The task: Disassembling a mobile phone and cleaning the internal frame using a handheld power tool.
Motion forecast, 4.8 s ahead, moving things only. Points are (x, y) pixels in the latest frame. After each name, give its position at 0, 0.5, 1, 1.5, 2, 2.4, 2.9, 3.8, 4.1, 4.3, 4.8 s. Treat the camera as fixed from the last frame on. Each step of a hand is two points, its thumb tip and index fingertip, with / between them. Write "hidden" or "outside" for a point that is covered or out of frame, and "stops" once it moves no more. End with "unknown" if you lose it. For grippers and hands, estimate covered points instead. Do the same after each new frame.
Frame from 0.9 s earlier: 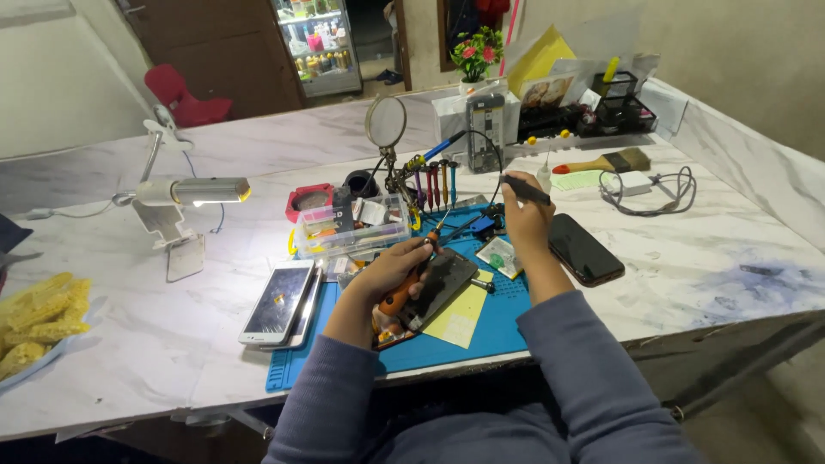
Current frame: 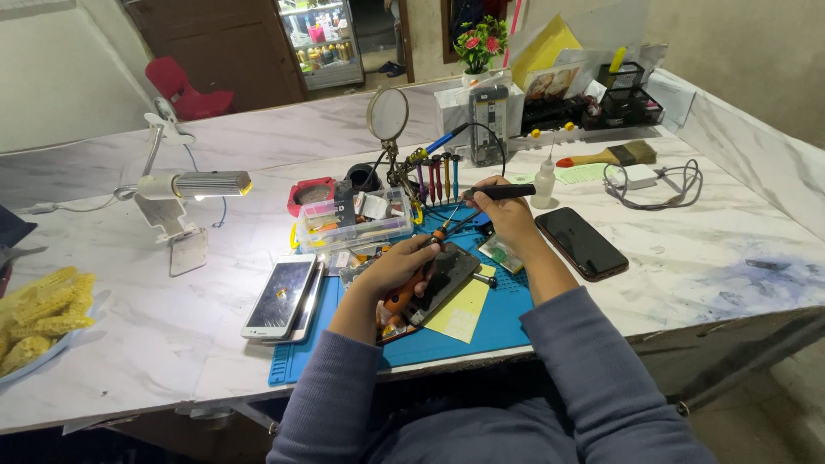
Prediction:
black-handled blade tool: (503, 192) (517, 182) (506, 191) (515, 185) (493, 196) (480, 202) (473, 203) (470, 198) (456, 204) (457, 231) (449, 232)
left hand: (438, 248)/(446, 247) (438, 249)/(446, 248) (439, 250)/(447, 247) (437, 247)/(447, 246) (439, 249)/(448, 248) (440, 245)/(448, 243) (441, 246)/(448, 243) (422, 235)/(433, 225) (422, 234)/(425, 222) (432, 235)/(435, 228) (436, 233)/(438, 221)
right hand: (471, 190)/(470, 190) (493, 180)/(492, 182) (474, 188)/(474, 191) (484, 179)/(480, 186) (468, 193)/(469, 194) (460, 188)/(469, 200) (471, 190)/(468, 198) (483, 188)/(466, 186) (461, 211)/(460, 197) (451, 221)/(449, 210) (444, 213)/(437, 218)

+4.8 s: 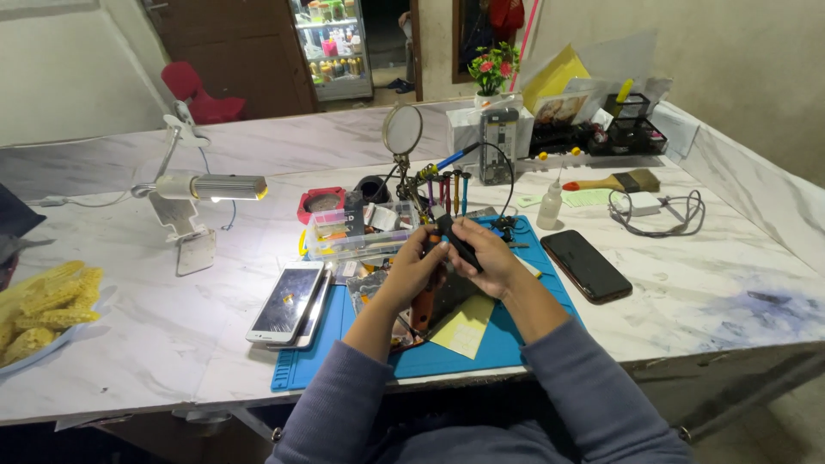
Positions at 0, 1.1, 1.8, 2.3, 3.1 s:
orange handheld rotary tool: (424, 289) (503, 438) (513, 452) (511, 449) (522, 462)
black-handled blade tool: (458, 244) (489, 363) (482, 363) (488, 365) hidden
left hand: (445, 244)/(447, 232) (479, 366)/(501, 385) (481, 370)/(502, 391) (485, 375)/(504, 396) (490, 378)/(510, 399)
right hand: (453, 225)/(446, 230) (501, 364)/(484, 354) (487, 363)/(480, 352) (494, 361)/(487, 355) (494, 381)/(494, 372)

